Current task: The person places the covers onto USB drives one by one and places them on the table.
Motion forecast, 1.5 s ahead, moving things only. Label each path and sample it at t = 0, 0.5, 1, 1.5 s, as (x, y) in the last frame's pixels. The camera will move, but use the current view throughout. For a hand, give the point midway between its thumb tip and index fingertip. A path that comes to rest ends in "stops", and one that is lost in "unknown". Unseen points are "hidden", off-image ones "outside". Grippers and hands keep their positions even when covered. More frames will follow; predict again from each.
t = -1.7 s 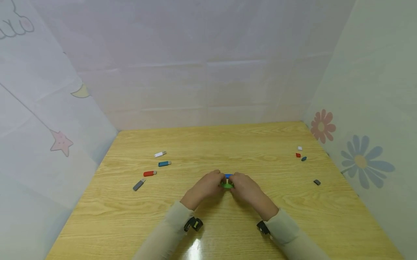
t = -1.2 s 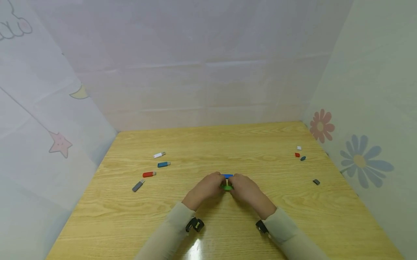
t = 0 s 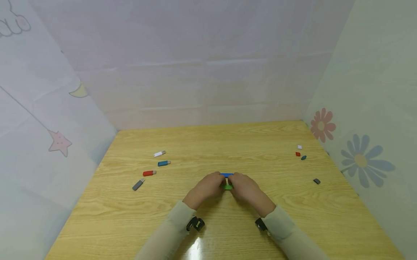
left hand: (228, 189) (223, 184) (199, 178) (178, 180)
right hand: (236, 190) (241, 184) (254, 176) (267, 175)

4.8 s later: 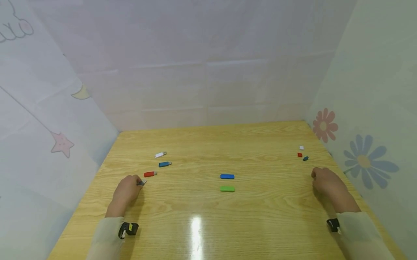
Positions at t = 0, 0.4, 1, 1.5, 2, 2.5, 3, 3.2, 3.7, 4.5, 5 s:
gray USB drive: (141, 183) (141, 183) (142, 180) (150, 177) (155, 176) (162, 174) (168, 173) (171, 172) (177, 171) (187, 168) (194, 168)
gray USB cap: hidden hidden hidden (307, 172) (301, 171) (294, 171) (287, 170) (284, 169) (277, 167) (269, 165) (262, 165)
left hand: (144, 186) (144, 186) (147, 184) (153, 178) (160, 177) (166, 176) (173, 175) (176, 175) (182, 173) (193, 170) (199, 170)

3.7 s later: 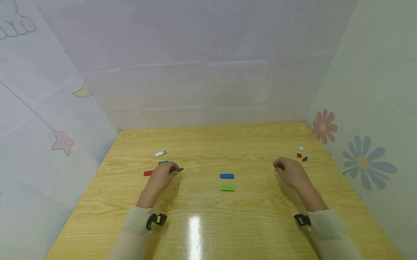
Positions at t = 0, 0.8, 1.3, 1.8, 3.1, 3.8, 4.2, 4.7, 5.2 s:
gray USB drive: (177, 170) (187, 167) (194, 167) (201, 167) (212, 167) (217, 167) (218, 167) (219, 168) (221, 169)
gray USB cap: (277, 167) (268, 165) (262, 165) (255, 164) (240, 164) (233, 165) (230, 165) (228, 167) (227, 168)
left hand: (182, 172) (193, 170) (199, 169) (206, 170) (218, 169) (222, 170) (224, 170) (225, 170) (227, 171)
right hand: (280, 168) (271, 166) (265, 166) (257, 166) (242, 166) (235, 166) (232, 167) (230, 169) (230, 169)

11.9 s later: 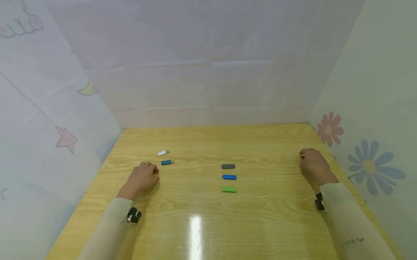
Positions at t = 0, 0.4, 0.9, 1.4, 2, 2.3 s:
red USB drive: (155, 171) (153, 171) (154, 172) (155, 172) (161, 168) (164, 167)
red USB cap: (302, 157) (302, 156) (301, 156) (300, 153) (296, 152) (292, 153)
right hand: (307, 156) (307, 156) (308, 159) (305, 155) (298, 153) (295, 154)

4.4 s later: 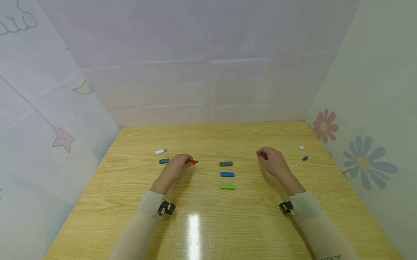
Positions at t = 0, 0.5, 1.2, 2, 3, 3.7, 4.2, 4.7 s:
red USB drive: (192, 162) (199, 162) (207, 162) (214, 162) (217, 163) (219, 163) (216, 166) (213, 168)
red USB cap: (259, 155) (252, 155) (240, 157) (230, 159) (223, 161) (223, 162) (219, 165) (218, 167)
left hand: (197, 165) (204, 165) (211, 164) (218, 163) (222, 164) (225, 165) (222, 167) (220, 169)
right hand: (263, 155) (255, 157) (243, 159) (232, 161) (226, 163) (227, 164) (223, 167) (221, 167)

